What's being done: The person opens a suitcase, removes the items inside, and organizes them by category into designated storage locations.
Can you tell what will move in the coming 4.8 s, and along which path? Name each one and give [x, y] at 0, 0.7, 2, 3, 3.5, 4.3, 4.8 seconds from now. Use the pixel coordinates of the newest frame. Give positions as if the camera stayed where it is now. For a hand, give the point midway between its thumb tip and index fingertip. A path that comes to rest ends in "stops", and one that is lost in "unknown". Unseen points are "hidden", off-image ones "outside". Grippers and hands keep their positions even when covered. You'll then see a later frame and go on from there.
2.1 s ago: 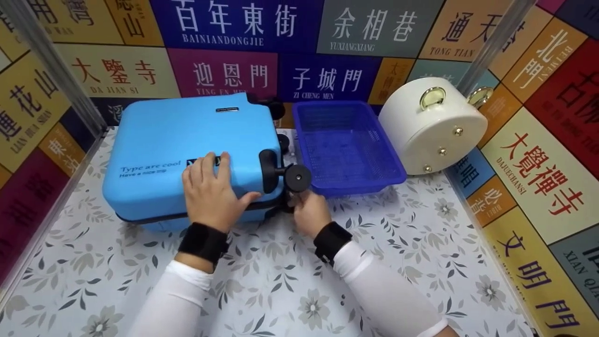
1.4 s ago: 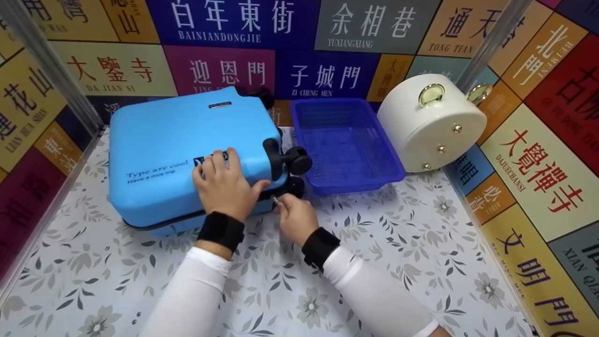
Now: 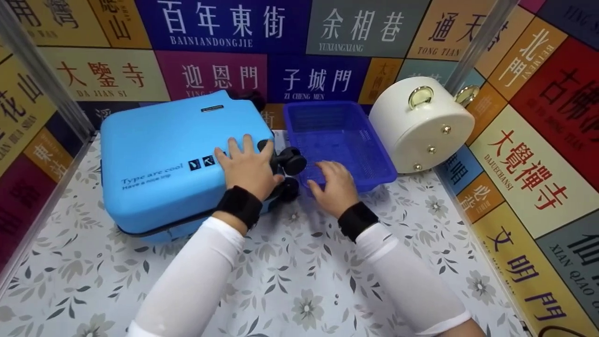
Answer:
light blue wheeled suitcase: [187, 161] [189, 161] [186, 153] [183, 151] [185, 150] [182, 150] [186, 154]
left hand: [283, 154] [285, 152] [258, 183] [235, 207] [225, 196] [286, 138] [289, 151]
right hand: [317, 168] [316, 178] stops

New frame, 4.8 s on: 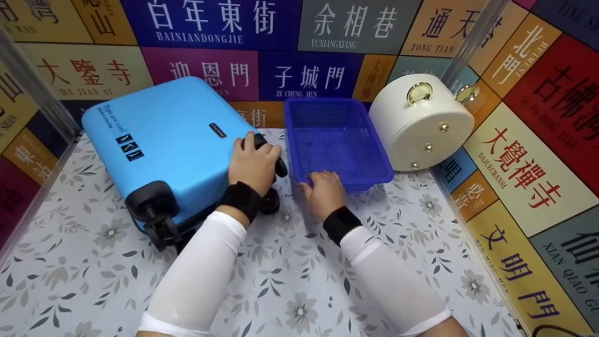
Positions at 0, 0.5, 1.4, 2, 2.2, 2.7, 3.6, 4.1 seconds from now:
light blue wheeled suitcase: [173, 154] [183, 154] [209, 149] [220, 150] [219, 150] [219, 148] [219, 147] [215, 145]
left hand: [281, 151] [284, 161] [288, 187] [295, 186] [290, 188] [272, 188] [263, 171] [253, 170]
right hand: [310, 178] [311, 179] [309, 178] [315, 178] [314, 179] [304, 182] [297, 185] [297, 184]

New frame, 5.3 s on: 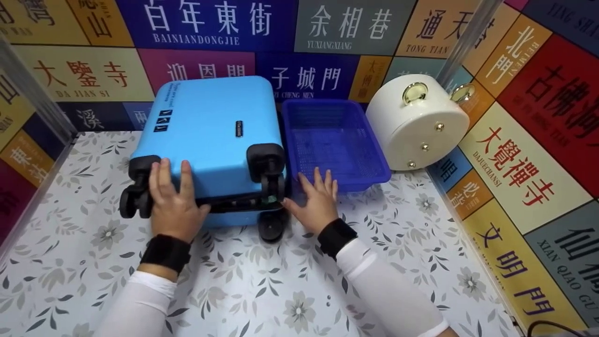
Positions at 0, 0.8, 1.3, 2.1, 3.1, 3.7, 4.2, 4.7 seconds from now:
light blue wheeled suitcase: [210, 148] [206, 143] [206, 145] [191, 141] [151, 142] [148, 143] [147, 146] [146, 150]
left hand: [205, 178] [186, 175] [182, 177] [155, 168] [99, 172] [94, 178] [105, 182] [114, 184]

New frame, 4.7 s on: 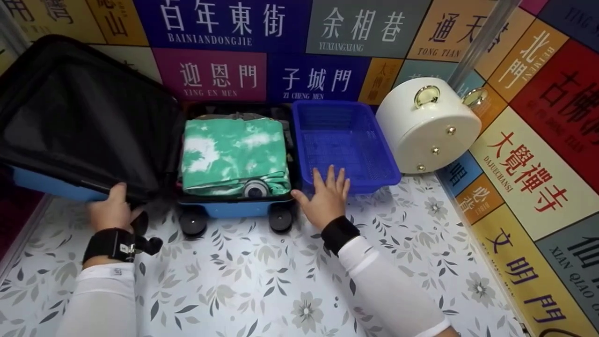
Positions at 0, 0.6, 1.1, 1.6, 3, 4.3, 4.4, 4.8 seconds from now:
light blue wheeled suitcase: [159, 148] [160, 153] [158, 158] stops
green and white tie-dye garment: [235, 155] [235, 155] [235, 155] [235, 155] [236, 152] [236, 144] [236, 143] [235, 131]
right hand: [310, 175] [310, 175] [310, 176] [301, 166] [279, 156] [275, 142] [275, 142] [279, 132]

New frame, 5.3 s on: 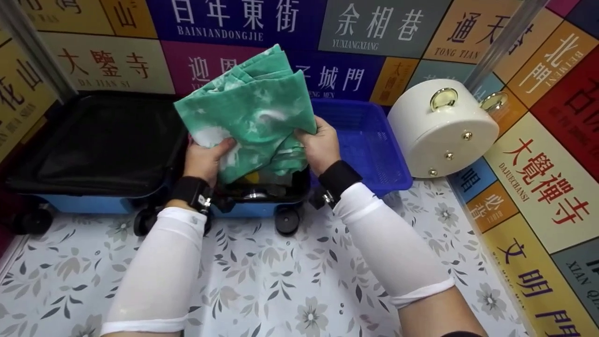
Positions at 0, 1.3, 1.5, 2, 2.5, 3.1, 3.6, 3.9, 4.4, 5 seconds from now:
green and white tie-dye garment: [251, 114] [351, 133] [353, 139] [354, 152] stops
gray and yellow camouflage garment: [262, 179] [262, 179] [262, 179] [262, 179] [262, 179] [262, 179] [262, 179] [254, 153] stops
left hand: [234, 129] [329, 148] [331, 153] [332, 169] [334, 177] [325, 157] unknown
right hand: [302, 119] [392, 137] [394, 140] [392, 147] [386, 164] [385, 165] [387, 162] [387, 162] [388, 161] [359, 148]

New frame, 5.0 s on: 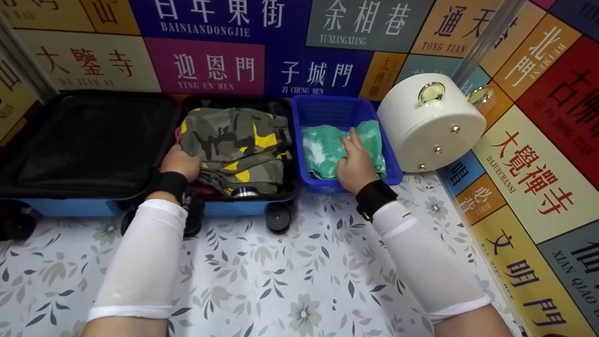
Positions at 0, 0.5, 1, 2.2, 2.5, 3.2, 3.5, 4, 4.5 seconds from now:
gray and yellow camouflage garment: [234, 149] [233, 148] [232, 148] [232, 148] [233, 145] [232, 148] [233, 145] [230, 134] [229, 124]
left hand: [197, 144] [194, 144] [192, 137] [195, 142] [196, 140] [193, 140] [196, 138] [192, 131] [189, 125]
right hand: [348, 143] [285, 148] [280, 150] [276, 156] [278, 153] [274, 151] [277, 149] [274, 140] [276, 131]

